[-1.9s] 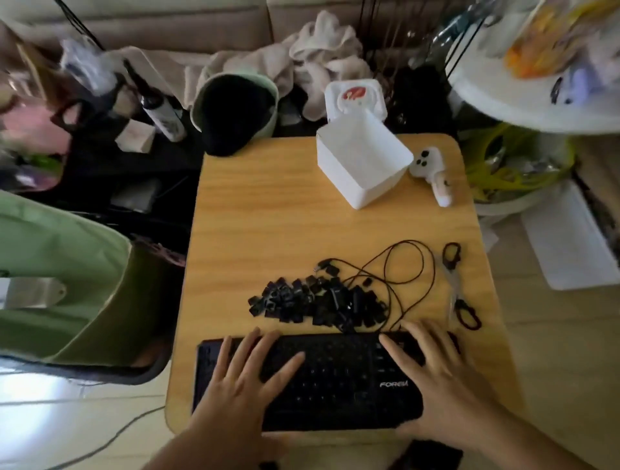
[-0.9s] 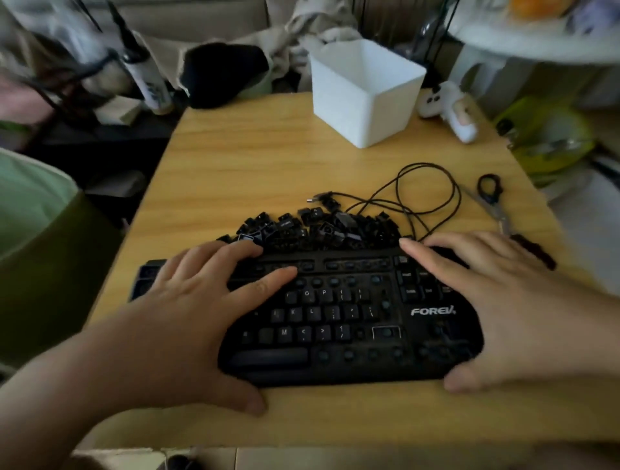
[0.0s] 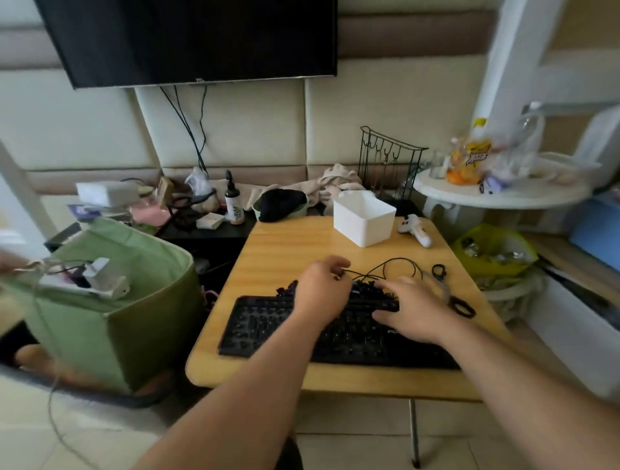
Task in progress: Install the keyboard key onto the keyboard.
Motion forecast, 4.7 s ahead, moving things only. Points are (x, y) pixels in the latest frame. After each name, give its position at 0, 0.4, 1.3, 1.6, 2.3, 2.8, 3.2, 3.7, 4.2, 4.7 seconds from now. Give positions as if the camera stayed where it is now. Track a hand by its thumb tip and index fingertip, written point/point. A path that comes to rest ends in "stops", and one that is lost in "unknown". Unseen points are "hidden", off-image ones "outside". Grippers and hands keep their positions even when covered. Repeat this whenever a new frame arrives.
long black Enter keycap: hidden hidden (352, 265) (371, 268) (433, 287) (470, 338) (469, 346) (464, 347) stops
left hand: (346, 278)/(350, 265) (363, 284)/(352, 274) (344, 275)/(347, 263) (370, 282)/(368, 270) (389, 333)/(393, 314) (455, 363)/(459, 351) (452, 361)/(460, 356) (449, 358)/(456, 352) (450, 358)/(457, 348) (448, 357)/(458, 346)
right hand: (370, 310)/(373, 278) (388, 296)/(389, 274) (361, 271)/(359, 251) (377, 273)/(372, 254) (433, 288)/(425, 277) (471, 338)/(461, 325) (466, 344)/(458, 333) (459, 342)/(451, 332) (459, 339)/(450, 335) (459, 338)/(449, 337)

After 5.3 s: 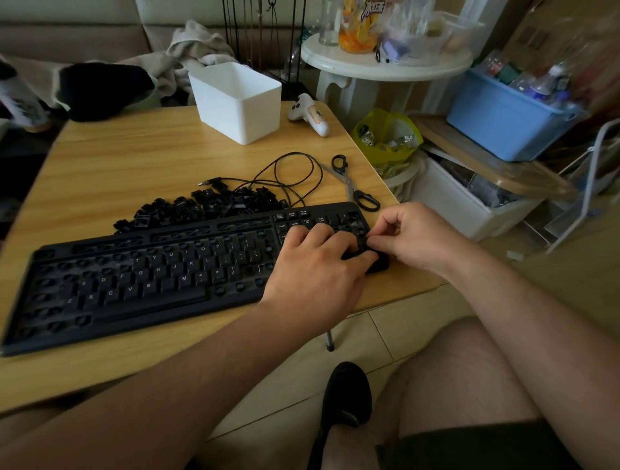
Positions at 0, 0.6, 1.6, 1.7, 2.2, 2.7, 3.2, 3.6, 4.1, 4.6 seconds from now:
small black keycap: hidden hidden hidden hidden hidden (258, 161) (248, 169) (266, 202) (264, 213) (266, 210)
left hand: (362, 267)/(369, 248) (361, 268)/(365, 257) (232, 185)/(241, 181) (228, 188)/(237, 182) (229, 185)/(240, 180) (261, 169)/(254, 149) (238, 170)/(238, 163) (228, 203)/(239, 197) (180, 236)/(225, 222) (195, 248)/(224, 236)
right hand: (365, 242)/(371, 244) (367, 244)/(366, 245) (298, 182)/(293, 181) (281, 186)/(281, 188) (273, 203)/(280, 205) (258, 154)/(252, 151) (252, 175)/(246, 162) (262, 205)/(263, 202) (261, 218)/(263, 214) (264, 214)/(264, 210)

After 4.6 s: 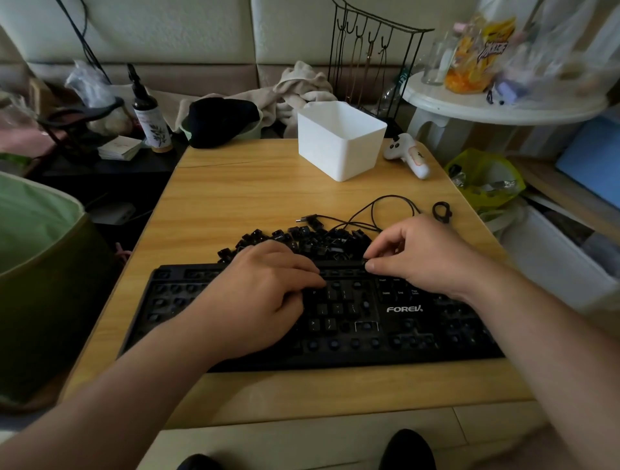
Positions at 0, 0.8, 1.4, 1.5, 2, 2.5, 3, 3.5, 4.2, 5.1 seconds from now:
left hand: (295, 294)/(323, 283) (272, 279)/(279, 263) (379, 341)/(362, 297) (383, 344)/(358, 288) (390, 347)/(363, 290) (391, 346)/(363, 289) (391, 348)/(359, 298) (318, 250)/(319, 245) (334, 240)/(338, 216) (367, 247)/(355, 225)
right hand: (364, 265)/(365, 261) (364, 259)/(365, 255) (358, 270)/(361, 272) (358, 270)/(361, 272) (359, 271)/(363, 269) (362, 270)/(362, 267) (360, 274)/(362, 271) (362, 230)/(362, 224) (372, 230)/(364, 203) (381, 215)/(372, 197)

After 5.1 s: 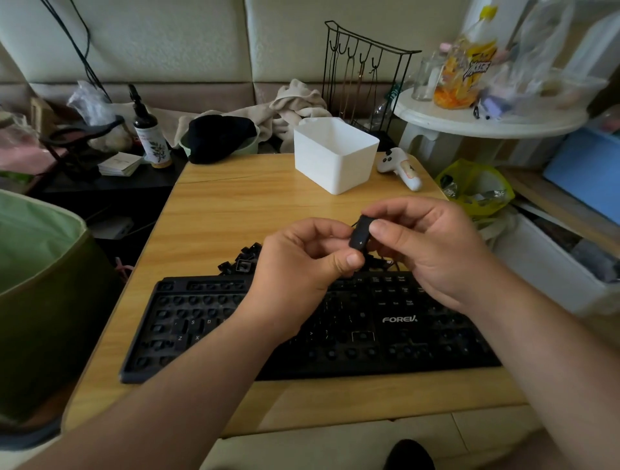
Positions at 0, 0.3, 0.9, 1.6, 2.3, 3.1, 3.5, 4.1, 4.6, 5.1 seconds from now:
long black plus keycap: (361, 234) (373, 236) (484, 274) (473, 302) (469, 304) hidden hidden hidden hidden hidden
wide black keycap: hidden hidden hidden hidden hidden hidden hidden hidden (377, 236) (392, 230)
left hand: (362, 260)/(350, 239) (369, 255)/(366, 231) (467, 272)/(472, 248) (484, 375)/(469, 335) (480, 365)/(474, 328) (494, 352)/(467, 320) (342, 238)/(351, 229) (353, 241)/(361, 237) (371, 238)/(365, 227) (386, 239)/(391, 227)
right hand: (375, 229)/(366, 213) (379, 231)/(387, 222) (480, 276)/(470, 246) (468, 300)/(463, 295) (461, 299)/(458, 294) (443, 252)/(442, 254) (374, 257)/(376, 256) (370, 260)/(384, 256) (370, 243)/(379, 238) (391, 238)/(398, 227)

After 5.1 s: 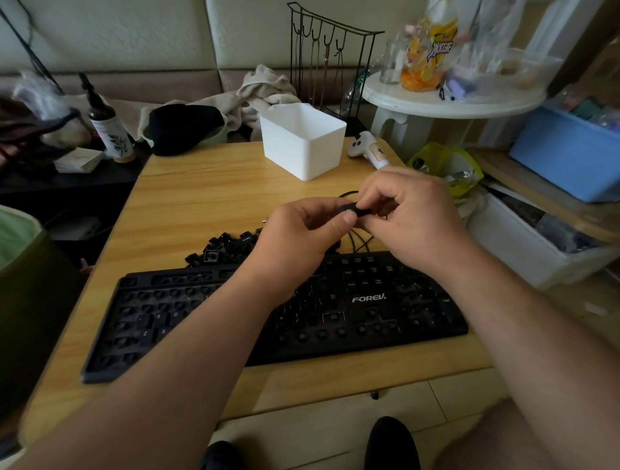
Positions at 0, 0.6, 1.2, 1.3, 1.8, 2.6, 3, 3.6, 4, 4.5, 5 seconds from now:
wide black keycap: (356, 210) (354, 220) (331, 259) (327, 270) (323, 275) stops
small black keycap: hidden hidden hidden hidden hidden hidden hidden (331, 231) (334, 234) (335, 236) (347, 238)
left hand: (350, 220)/(354, 207) (348, 228)/(343, 214) (319, 255)/(319, 249) (296, 255)/(303, 251) (322, 263)/(320, 261) (319, 266)/(314, 268) (289, 230)/(291, 230) (307, 227)/(314, 219) (331, 241)/(330, 227) (328, 236)/(337, 226) (305, 236)/(312, 231)
right hand: (356, 219)/(361, 206) (359, 223)/(357, 208) (333, 264)/(330, 251) (329, 273)/(325, 262) (324, 280)/(322, 272) (329, 277)/(327, 281) (355, 229)/(349, 227) (328, 232)/(334, 233) (342, 241)/(336, 228) (337, 233)/(340, 227) (345, 235)/(345, 235)

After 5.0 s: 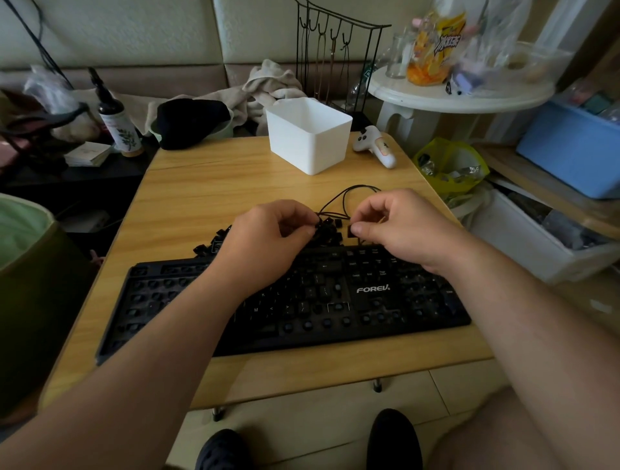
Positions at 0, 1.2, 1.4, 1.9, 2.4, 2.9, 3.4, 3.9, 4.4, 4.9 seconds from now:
small black keycap: (353, 231) (432, 284) (432, 287) (436, 285) (430, 289) (431, 290) (432, 290) (437, 293) hidden hidden
left hand: (312, 228)/(318, 223) (443, 345)/(438, 308) (438, 333)/(437, 306) (432, 327)/(436, 311) (433, 327)/(435, 308) (430, 323)/(430, 304) (429, 324)/(430, 295) (429, 325)/(428, 307) (313, 219)/(313, 211) (318, 215)/(317, 215)
right hand: (350, 227)/(351, 227) (430, 285)/(429, 288) (429, 288)/(429, 292) (436, 288)/(431, 284) (432, 284)/(430, 292) (429, 284)/(430, 292) (426, 288)/(438, 288) (433, 292)/(445, 283) (360, 226)/(356, 225) (335, 224)/(329, 222)

